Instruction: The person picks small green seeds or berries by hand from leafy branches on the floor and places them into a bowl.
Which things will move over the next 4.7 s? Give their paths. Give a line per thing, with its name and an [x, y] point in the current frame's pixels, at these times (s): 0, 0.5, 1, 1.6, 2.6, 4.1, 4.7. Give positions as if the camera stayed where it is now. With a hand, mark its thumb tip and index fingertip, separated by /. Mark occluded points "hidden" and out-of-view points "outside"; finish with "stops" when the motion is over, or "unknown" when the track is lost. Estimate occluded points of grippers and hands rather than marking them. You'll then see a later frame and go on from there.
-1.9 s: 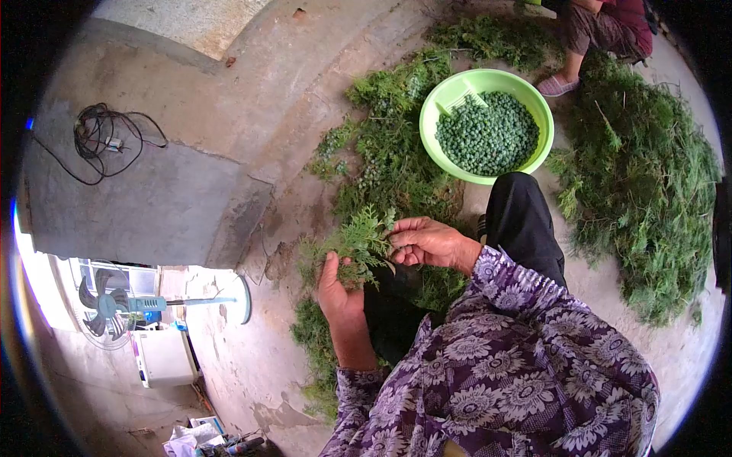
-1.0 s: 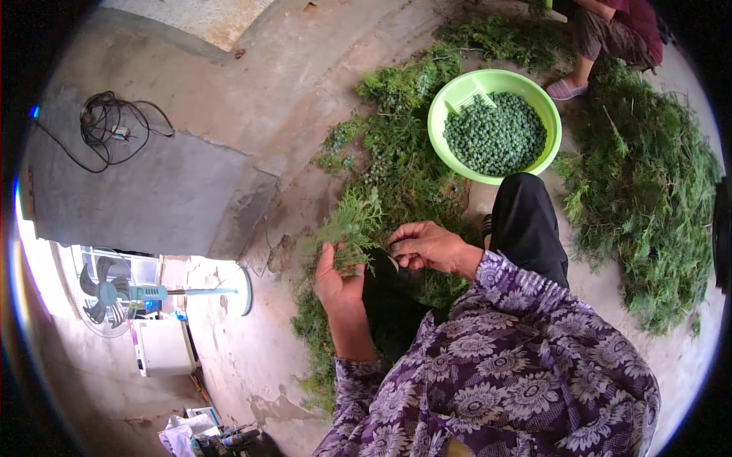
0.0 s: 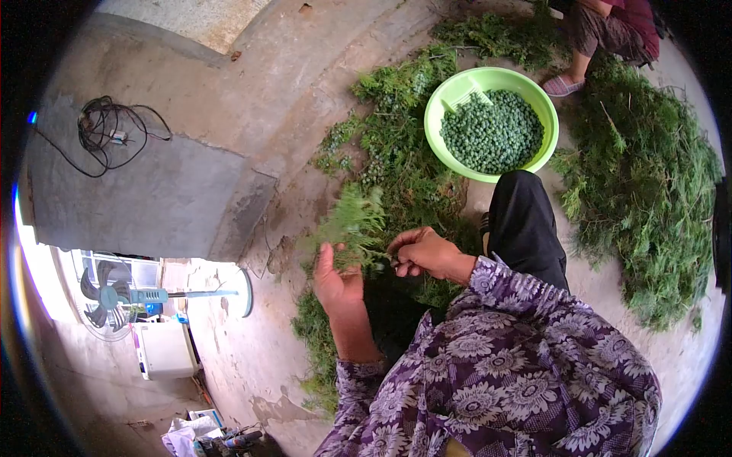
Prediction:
small green cypress sprig: [349, 228] [356, 227] [354, 222] [342, 223] [331, 236] [366, 247] [358, 249]
left hand: [326, 243]/[331, 241] [335, 240]/[335, 236] [331, 237]/[335, 236] [314, 238]/[316, 234] [308, 248]/[308, 246] [358, 252]/[365, 240] [371, 246]/[357, 237]
right hand: [400, 256]/[390, 250] [371, 250]/[371, 242] [383, 266]/[379, 269] [379, 257]/[379, 261] [455, 118]/[457, 98] [400, 239]/[397, 236] [402, 256]/[400, 250]

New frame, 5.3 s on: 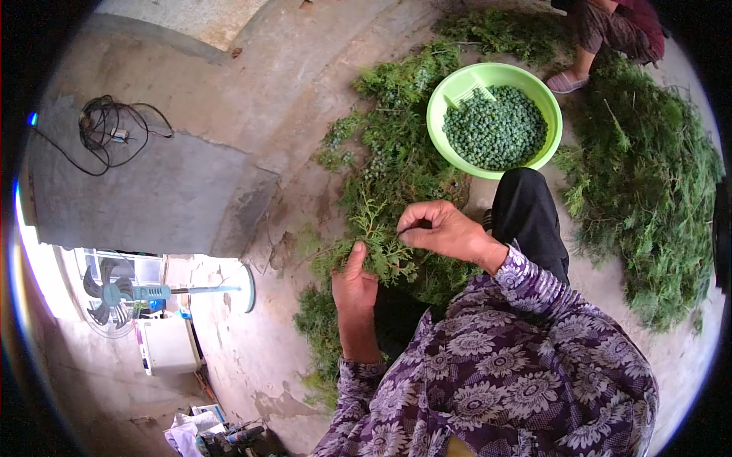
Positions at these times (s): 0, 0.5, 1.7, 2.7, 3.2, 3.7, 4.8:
small green cypress sprig: [361, 244] [362, 242] [375, 243] [358, 235] [343, 237] [345, 236] [334, 238]
left hand: [357, 246]/[358, 237] [378, 245]/[364, 236] [372, 252]/[386, 236] [360, 243]/[365, 233] [343, 246]/[347, 236] [347, 241]/[349, 235] [349, 239]/[339, 235]
right hand: [404, 243]/[400, 237] [398, 252]/[399, 248] [396, 251]/[389, 248] [392, 255]/[387, 255] [408, 247]/[396, 244] [403, 249]/[390, 241] [386, 251]/[382, 248]

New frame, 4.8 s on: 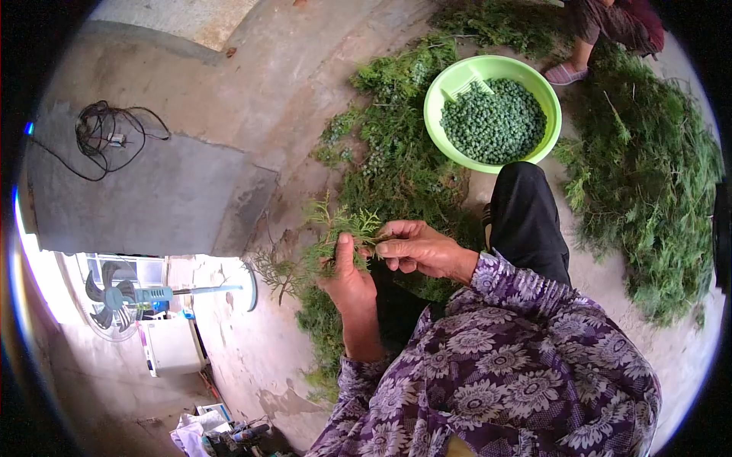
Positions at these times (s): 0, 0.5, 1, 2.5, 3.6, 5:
small green cypress sprig: [329, 238] [275, 275] hidden hidden hidden hidden
left hand: [344, 238]/[335, 234] [275, 264]/[279, 261] [275, 332]/[294, 316] [294, 222]/[308, 209] [268, 231]/[277, 218] [261, 243]/[267, 228]
right hand: [382, 249]/[378, 247] [401, 244]/[396, 243] [484, 102]/[491, 89] [489, 259]/[494, 257] [470, 161]/[468, 163] [389, 185]/[398, 184]

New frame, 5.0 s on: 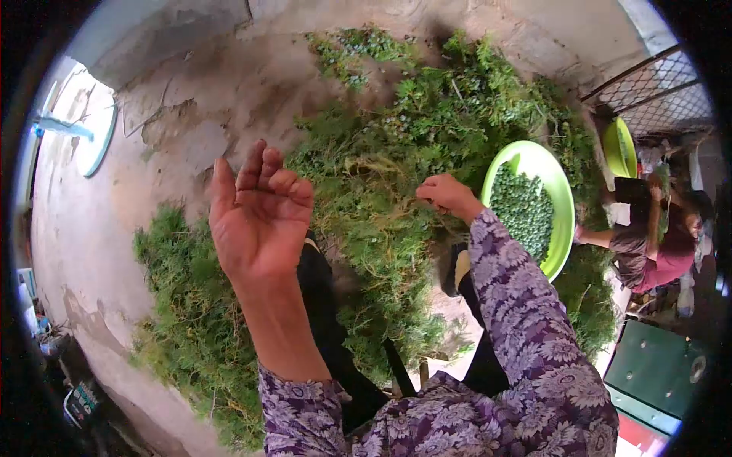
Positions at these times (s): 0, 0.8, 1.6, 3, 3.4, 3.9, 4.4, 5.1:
large cypress branch with yellowed twigs: [372, 197] [427, 196] [423, 164] [417, 162] [429, 133] [439, 143] [426, 145] [430, 158]
left hand: [218, 162]/[258, 145] [374, 155]/[373, 147] [445, 144]/[434, 153] [418, 150]/[417, 158] [461, 177]/[458, 183] [479, 191]/[479, 190] [465, 167]/[453, 195] [441, 158]/[452, 180]
right hand: [418, 193]/[425, 199] [473, 196]/[464, 198] [562, 192]/[553, 192] [534, 214]/[527, 206] [528, 202]/[517, 192] [487, 212]/[485, 197] [481, 220]/[489, 210] [522, 219]/[512, 214]

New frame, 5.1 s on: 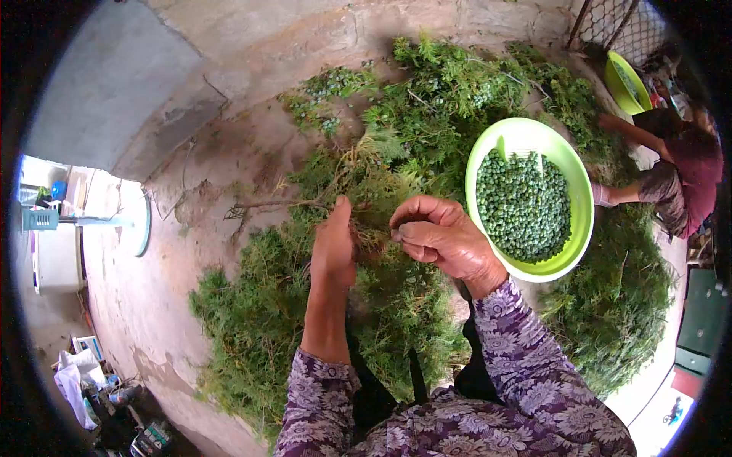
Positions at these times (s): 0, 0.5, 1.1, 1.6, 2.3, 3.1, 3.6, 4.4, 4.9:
large cypress branch with yellowed twigs: [355, 194] [361, 199] [359, 203] [353, 195] [369, 212] [363, 201] [347, 211] [354, 209] [361, 213]
left hand: [338, 199]/[363, 210] [361, 204]/[378, 233] [358, 210]/[372, 233] [323, 207]/[351, 213] [365, 213]/[371, 211] [330, 203]/[348, 198] [300, 201]/[319, 194] [322, 202]/[346, 197] [322, 207]/[340, 202]
right hand: [403, 232]/[396, 230] [388, 231]/[392, 217] [388, 234]/[388, 220] [515, 163]/[530, 140] [378, 272]/[369, 232] [364, 255]/[356, 222] [418, 188]/[416, 183] [379, 215]/[386, 203] [391, 223]/[395, 227]

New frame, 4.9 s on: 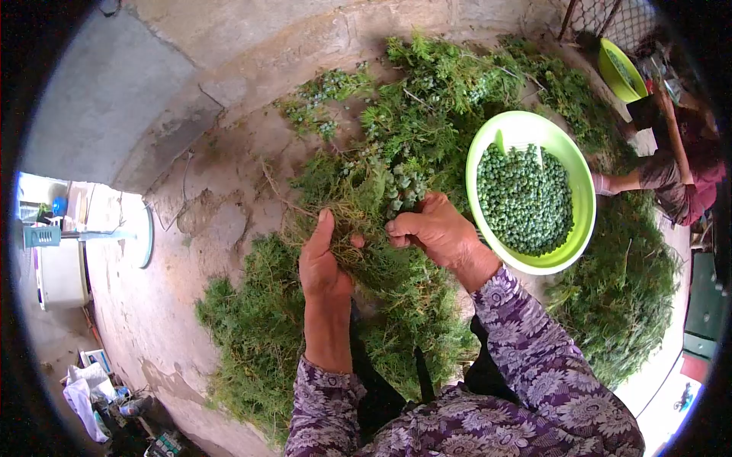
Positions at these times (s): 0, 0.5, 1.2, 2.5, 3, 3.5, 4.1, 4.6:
large cypress branch with yellowed twigs: [364, 215] [337, 221] [341, 221] [346, 215] [362, 207] [354, 209] stops
left hand: [325, 210]/[342, 205] [281, 215]/[292, 211] [283, 212]/[297, 204] [304, 205]/[327, 191] [312, 207]/[333, 198] [302, 209]/[323, 201] stops
right hand: [393, 223]/[397, 227] [416, 204]/[417, 209] [376, 237]/[370, 227] [384, 244]/[389, 230] [370, 274]/[364, 260] [363, 273]/[365, 260] [368, 244]/[374, 242] [358, 255]/[355, 227]

